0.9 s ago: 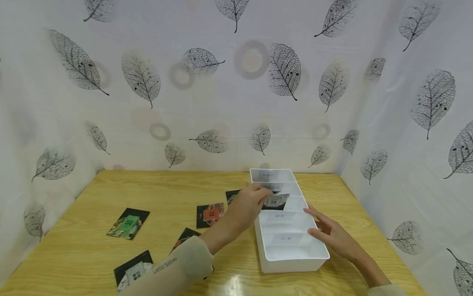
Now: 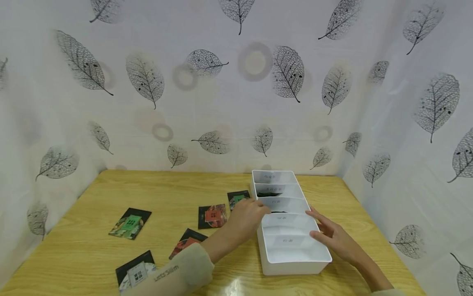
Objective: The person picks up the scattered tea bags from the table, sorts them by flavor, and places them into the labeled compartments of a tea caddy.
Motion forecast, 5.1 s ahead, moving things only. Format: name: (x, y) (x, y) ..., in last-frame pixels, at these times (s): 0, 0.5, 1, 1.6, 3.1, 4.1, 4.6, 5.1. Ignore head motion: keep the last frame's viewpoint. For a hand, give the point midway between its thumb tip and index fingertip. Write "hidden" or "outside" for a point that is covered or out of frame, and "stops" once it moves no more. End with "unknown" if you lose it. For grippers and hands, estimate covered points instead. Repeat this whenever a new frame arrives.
red and black tea bag: (213, 216) (213, 216) (213, 216) (213, 216) (205, 218) (203, 215) (209, 205) (232, 205)
left hand: (265, 213) (266, 215) (239, 209) (216, 208) (208, 212) (199, 203) (204, 194) (224, 193)

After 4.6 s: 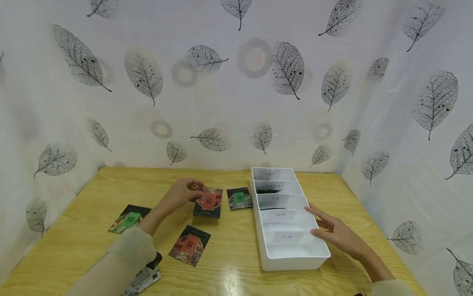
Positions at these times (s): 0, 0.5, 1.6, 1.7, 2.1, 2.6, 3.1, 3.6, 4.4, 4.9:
red and black tea bag: (208, 202) (231, 202) (275, 219) (279, 222) (292, 238) (289, 253) (286, 251) stops
left hand: (203, 191) (224, 190) (269, 208) (273, 212) (288, 235) (284, 257) (278, 259) (276, 260) (241, 243) (202, 242)

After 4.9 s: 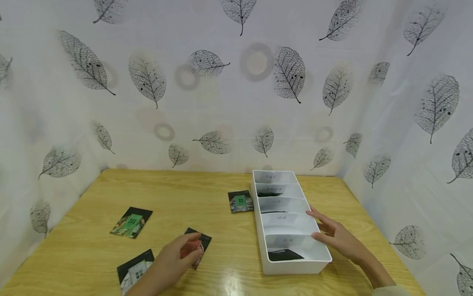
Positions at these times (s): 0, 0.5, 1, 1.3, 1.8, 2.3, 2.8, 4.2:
red and black tea bag: (192, 247) (191, 247) (193, 244) (192, 243) (192, 242) (198, 239) (201, 240) (205, 222)
left hand: (203, 244) (192, 252) (192, 245) (189, 239) (185, 244) (193, 237) (198, 236) (199, 211)

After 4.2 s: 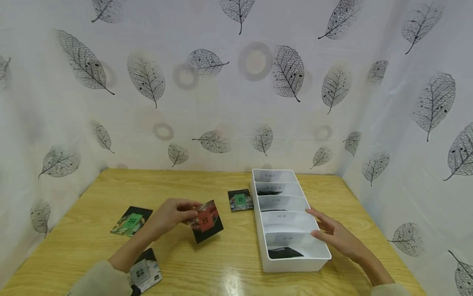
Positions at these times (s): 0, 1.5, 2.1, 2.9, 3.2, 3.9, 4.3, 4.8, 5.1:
red and black tea bag: (205, 220) (292, 251) (289, 251) (284, 252) stops
left hand: (199, 210) (288, 258) (284, 261) (267, 252) (249, 236) (234, 195) (238, 191) (241, 199) (242, 202)

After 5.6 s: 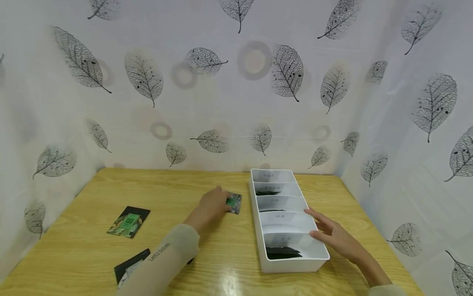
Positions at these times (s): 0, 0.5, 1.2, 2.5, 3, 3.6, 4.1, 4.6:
green and black tea bag: (229, 202) (224, 205) (225, 205) (220, 201) (234, 199) (262, 206) (280, 207) (279, 225)
left hand: (230, 205) (224, 208) (224, 199) (213, 195) (225, 192) (252, 198) (270, 202) (270, 225)

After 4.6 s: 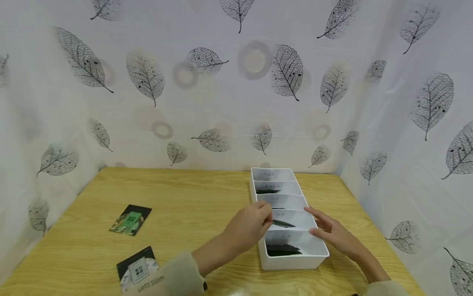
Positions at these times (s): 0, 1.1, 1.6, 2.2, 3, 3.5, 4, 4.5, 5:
green and black tea bag: (131, 220) (131, 220) (131, 220) (131, 220) (131, 220) (131, 220) (132, 218) (146, 211) (157, 210)
left hand: (270, 223) (268, 232) (259, 227) (214, 219) (148, 214) (126, 212) (131, 219) (141, 213) (151, 210)

